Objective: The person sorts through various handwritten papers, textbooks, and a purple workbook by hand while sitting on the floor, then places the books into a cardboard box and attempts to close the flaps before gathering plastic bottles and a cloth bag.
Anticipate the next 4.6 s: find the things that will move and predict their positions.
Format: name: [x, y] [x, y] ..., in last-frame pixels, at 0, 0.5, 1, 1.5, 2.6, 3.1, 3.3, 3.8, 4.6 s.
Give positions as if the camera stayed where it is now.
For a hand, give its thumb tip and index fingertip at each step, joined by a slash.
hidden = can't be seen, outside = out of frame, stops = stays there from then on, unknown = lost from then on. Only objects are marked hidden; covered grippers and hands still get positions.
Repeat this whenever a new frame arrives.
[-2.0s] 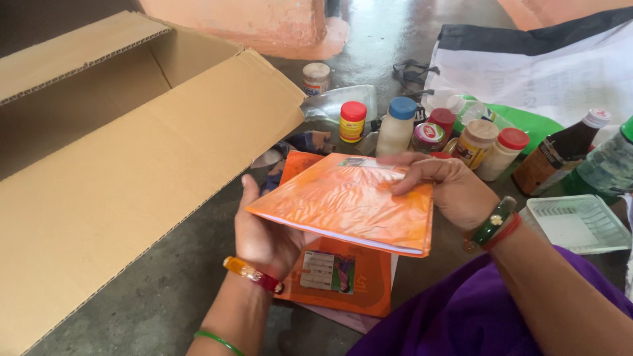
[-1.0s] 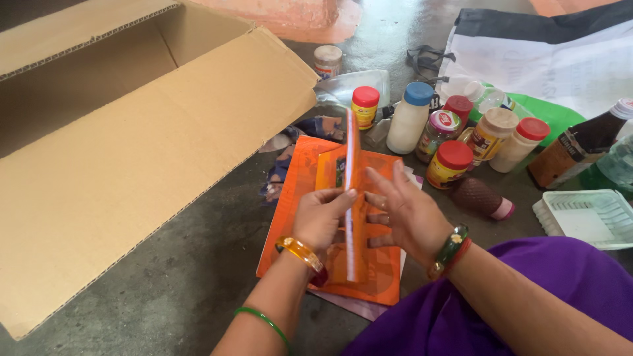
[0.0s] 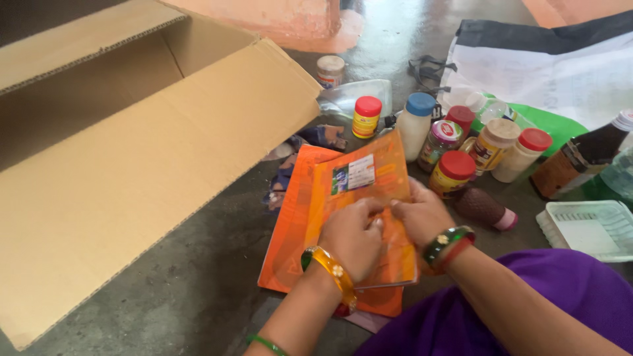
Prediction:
thin orange notebook: [364, 213] [450, 121] [205, 81] [149, 143] hidden hidden hidden hidden hidden
large orange-covered textbook: [295, 222] [295, 222] [295, 222] [295, 222] [295, 222] [344, 228] [343, 225] [345, 227] [339, 212]
left hand: [378, 219]/[381, 208] [190, 128]/[127, 80] [219, 176]/[174, 125] [211, 177]/[157, 124] [336, 244]/[301, 208] [296, 216]/[278, 207] [300, 219]/[278, 205] [322, 244]/[286, 201] [365, 253]/[373, 236]
right hand: [389, 203]/[382, 188] [472, 152]/[490, 121] [264, 67]/[259, 60] [167, 84]/[172, 71] [377, 230]/[379, 209] [372, 236]/[376, 217] [374, 235]/[391, 205] [389, 215]/[388, 208] [403, 196]/[393, 186]

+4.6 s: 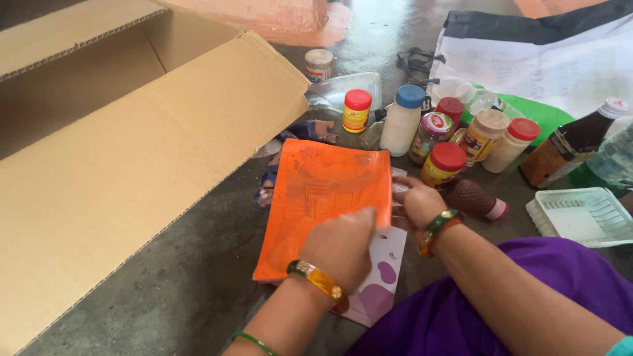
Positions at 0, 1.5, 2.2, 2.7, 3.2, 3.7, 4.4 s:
large orange-covered textbook: [328, 210] [323, 215] [392, 220] [385, 213] [401, 221] [432, 212] [460, 155]
left hand: [357, 249]/[364, 232] [317, 148]/[327, 154] [314, 194]/[325, 193] [310, 185]/[318, 186] [358, 199]/[368, 190] [358, 225]/[354, 217] [373, 203]/[360, 109]
right hand: [394, 191]/[384, 181] [358, 182]/[344, 200] [430, 158]/[407, 164] [433, 146]/[408, 155] [440, 132]/[401, 146] [464, 151]/[442, 160] [522, 116]/[489, 119]

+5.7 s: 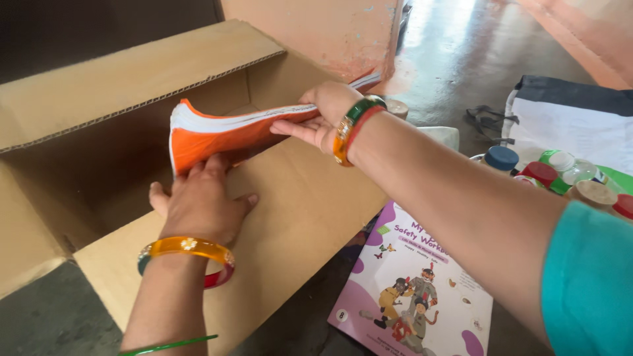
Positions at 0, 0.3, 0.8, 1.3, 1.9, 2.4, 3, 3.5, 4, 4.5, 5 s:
large orange-covered textbook: [252, 133] [233, 141] [240, 140] hidden hidden hidden hidden hidden hidden hidden hidden
purple and white safety workbook: [415, 292] [415, 292] [415, 292] [415, 292] [415, 292] [458, 304] [455, 300] [470, 299] [457, 294] [443, 292] [491, 306]
left hand: [254, 199]/[221, 163] [253, 203]/[224, 165] [243, 183]/[209, 150] [433, 268]/[412, 212] [407, 304]/[375, 255] [407, 308]/[374, 255] [445, 325]/[405, 265] [515, 339]/[442, 270] [414, 263]/[418, 260] [364, 233]/[371, 233] [434, 266]/[436, 253]
right hand: [307, 96]/[295, 103] [263, 97]/[262, 101] [342, 136]/[327, 135] [448, 270]/[442, 240] [452, 284]/[480, 256] [467, 277]/[496, 276] [477, 277]/[504, 273] [469, 259]/[451, 257] [482, 253]/[458, 259] [473, 265]/[470, 261] [493, 233]/[449, 232]

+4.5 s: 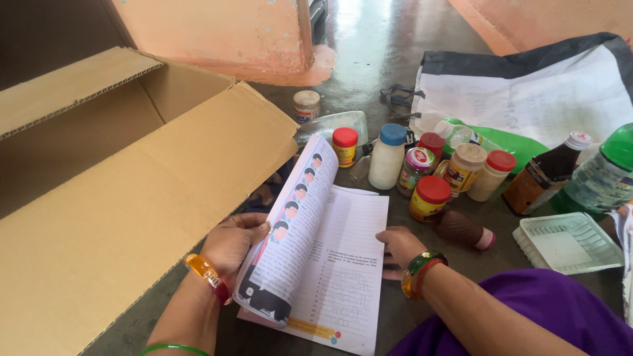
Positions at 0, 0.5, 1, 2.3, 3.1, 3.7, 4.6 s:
purple and white safety workbook: [316, 262] [324, 265] [323, 258] [317, 246] [321, 244] [332, 245] [341, 245]
left hand: [266, 224]/[276, 223] [329, 242]/[329, 229] [295, 234]/[289, 218] [257, 221]/[265, 212] [261, 222]/[274, 216] [294, 230]/[300, 220] [310, 245]/[303, 228]
right hand: [379, 234]/[382, 232] [368, 202]/[342, 209] [372, 230]/[392, 223] [376, 242]/[388, 223] [381, 226]/[386, 224] [390, 206]/[374, 220] [363, 249]/[376, 234]

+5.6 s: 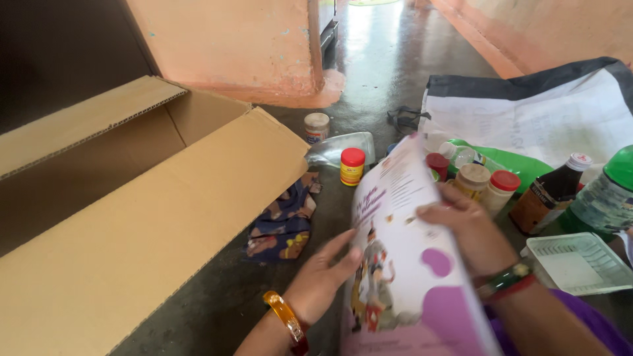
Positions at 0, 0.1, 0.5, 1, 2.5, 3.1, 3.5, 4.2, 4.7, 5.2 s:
purple and white safety workbook: [405, 262] [378, 268] [326, 279] [340, 281] [397, 98] [149, 137] [138, 150] hidden hidden hidden
left hand: [354, 252]/[345, 225] [347, 237]/[360, 231] [292, 244]/[303, 244] [273, 253]/[288, 255] [377, 223]/[387, 147] [180, 150]/[177, 110] [106, 176]/[114, 156] [118, 190]/[98, 158] [258, 201]/[255, 181] [308, 255]/[296, 202]
right hand: [421, 209]/[413, 192] [389, 227]/[370, 216] [366, 261]/[377, 256] [387, 252]/[383, 251] [326, 127]/[342, 58] [194, 81]/[178, 92] [158, 111]/[151, 125] [155, 132]/[160, 132] [316, 198]/[313, 195] [347, 255]/[341, 235]

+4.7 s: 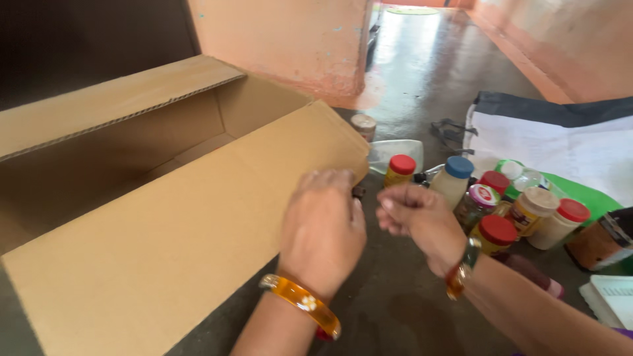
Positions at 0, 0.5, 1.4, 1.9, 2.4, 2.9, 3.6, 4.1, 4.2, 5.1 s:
dark blue floral cloth: [331, 230] [331, 230] [387, 234] [416, 253] [400, 273] [414, 272] [394, 300] [399, 283] [409, 304] [416, 284]
left hand: [349, 200]/[346, 178] [372, 261]/[364, 204] [401, 241]/[402, 224] [433, 275]/[403, 228] [401, 252]/[403, 257] [422, 298]/[391, 230] [335, 236]/[334, 230] [321, 231]/[313, 222] [324, 237]/[319, 232] [374, 255]/[350, 241]
right hand: [388, 202]/[382, 198] [405, 264]/[397, 243] [399, 258]/[401, 217] [432, 246]/[415, 219] [391, 303]/[393, 229] [398, 292]/[402, 238] [390, 322]/[379, 275] [400, 303]/[383, 268] [409, 323]/[386, 281] [408, 293]/[393, 253]

